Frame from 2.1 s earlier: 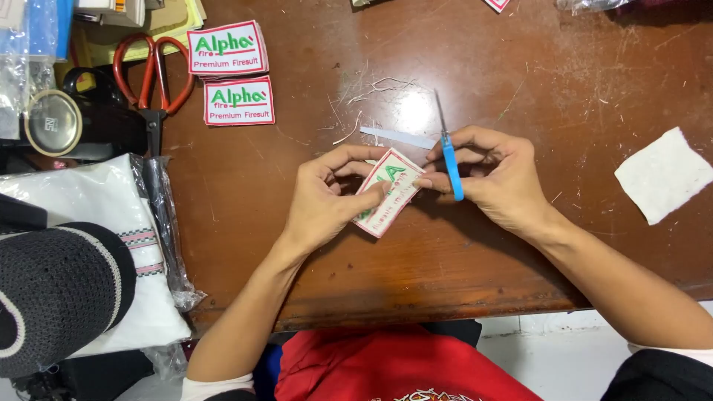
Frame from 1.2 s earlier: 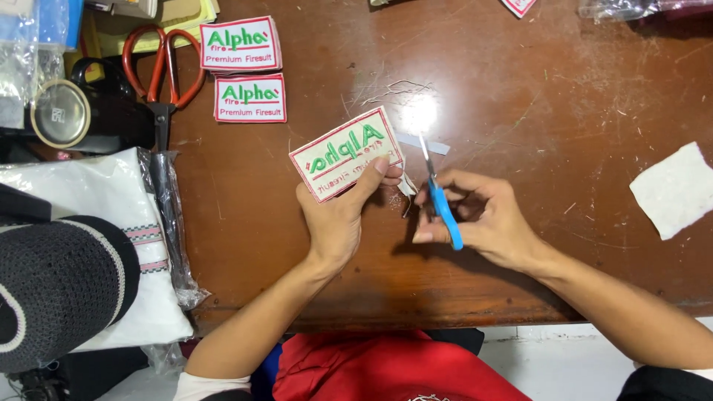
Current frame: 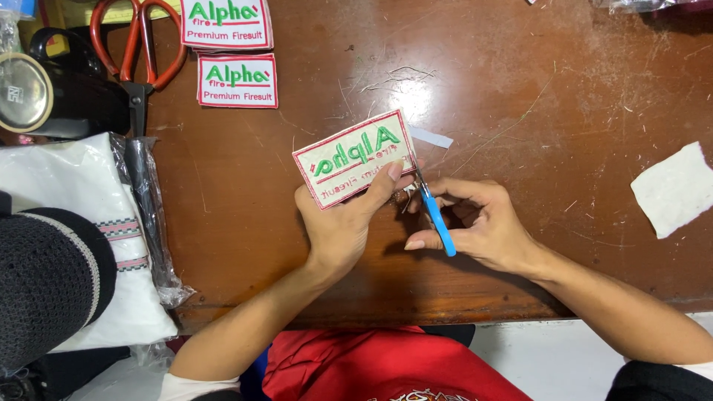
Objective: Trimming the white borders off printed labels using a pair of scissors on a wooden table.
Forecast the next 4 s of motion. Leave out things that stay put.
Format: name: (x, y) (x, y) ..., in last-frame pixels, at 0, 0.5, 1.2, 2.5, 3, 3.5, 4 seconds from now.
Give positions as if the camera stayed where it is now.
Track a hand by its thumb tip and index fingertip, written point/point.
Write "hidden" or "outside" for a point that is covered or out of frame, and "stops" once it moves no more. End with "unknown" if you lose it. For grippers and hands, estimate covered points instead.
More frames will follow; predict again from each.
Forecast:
red-bordered Alpha label: (354, 159) (354, 160) (355, 163) (362, 169) (361, 168) (364, 171) (371, 163)
left hand: (400, 175)/(371, 138) (402, 174)/(372, 140) (404, 176)/(374, 139) (413, 178)/(383, 142) (411, 177)/(383, 141) (409, 181)/(380, 146) (398, 189)/(392, 167)

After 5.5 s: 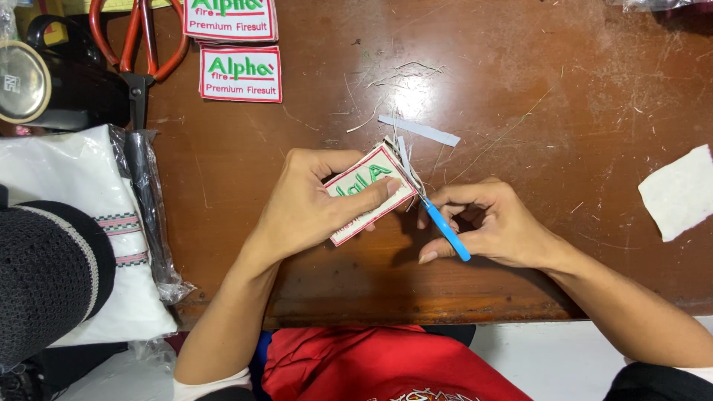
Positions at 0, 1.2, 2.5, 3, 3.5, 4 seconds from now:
left hand: (393, 191)/(396, 193) (391, 191)/(381, 201) (393, 191)/(384, 197) (399, 187)/(393, 198) stops

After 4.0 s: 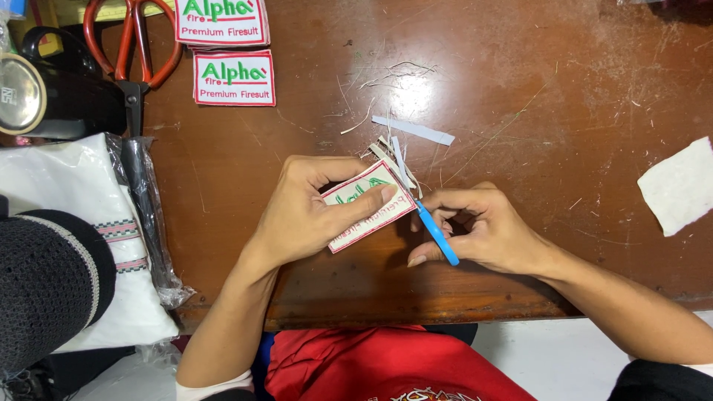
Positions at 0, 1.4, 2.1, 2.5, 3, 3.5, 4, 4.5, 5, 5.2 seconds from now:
red-bordered Alpha label: (367, 206) (369, 209) (373, 211) (373, 210) (375, 213) (375, 214) (378, 216) stops
left hand: (390, 191)/(384, 202) (391, 186)/(392, 193) (394, 191)/(397, 195) (392, 190)/(394, 189) (391, 190)/(398, 191) (392, 188)/(397, 190) (397, 191)/(402, 193) (398, 192)/(403, 191) (392, 189)/(394, 186) (396, 190)/(398, 187)

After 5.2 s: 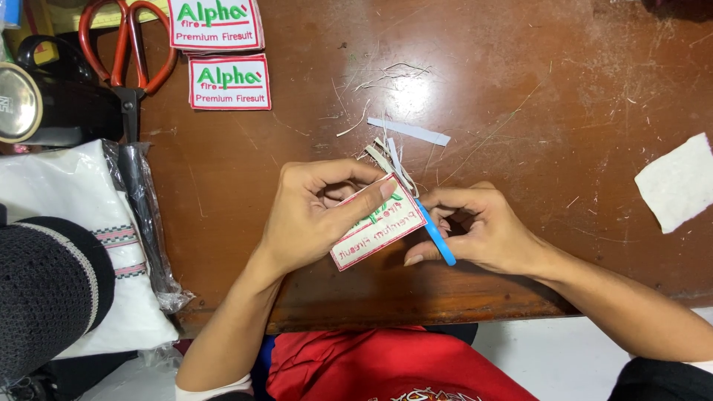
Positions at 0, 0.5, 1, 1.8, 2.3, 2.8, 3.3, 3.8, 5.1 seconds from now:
red-bordered Alpha label: (374, 221) (374, 221) (374, 224) (375, 225) (375, 226) (381, 212) (385, 165) (394, 162) (345, 144)
small blue-handled scissors: (423, 213) (422, 211) (423, 213) (424, 212) (425, 207) (465, 159) (473, 155) (474, 163) (428, 209)
left hand: (391, 192)/(393, 189) (390, 191)/(394, 187) (390, 193)/(394, 189) (391, 193)/(397, 189) (394, 195)/(400, 191) (403, 186)/(410, 175) (391, 183)/(373, 137) (432, 201)/(431, 185) (393, 181)/(384, 163)
right hand: (405, 259)/(408, 227) (404, 256)/(408, 227) (405, 257)/(408, 228) (406, 257)/(410, 228) (406, 247)/(413, 223) (428, 191)/(438, 171) (436, 192)/(457, 170) (437, 192)/(454, 174) (406, 254)/(410, 222)

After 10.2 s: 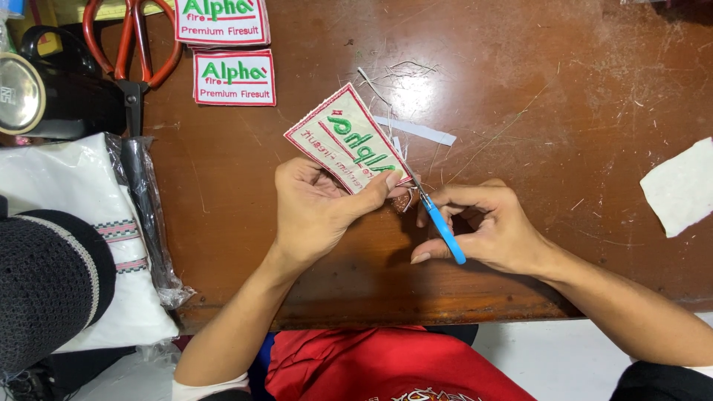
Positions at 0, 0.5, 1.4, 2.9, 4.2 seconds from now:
red-bordered Alpha label: (348, 143) (348, 142) (351, 146) (351, 146) (357, 158)
left hand: (396, 183)/(386, 158) (396, 183)/(386, 158) (400, 186)/(387, 161) (390, 178)/(383, 157) (403, 188)/(399, 169)

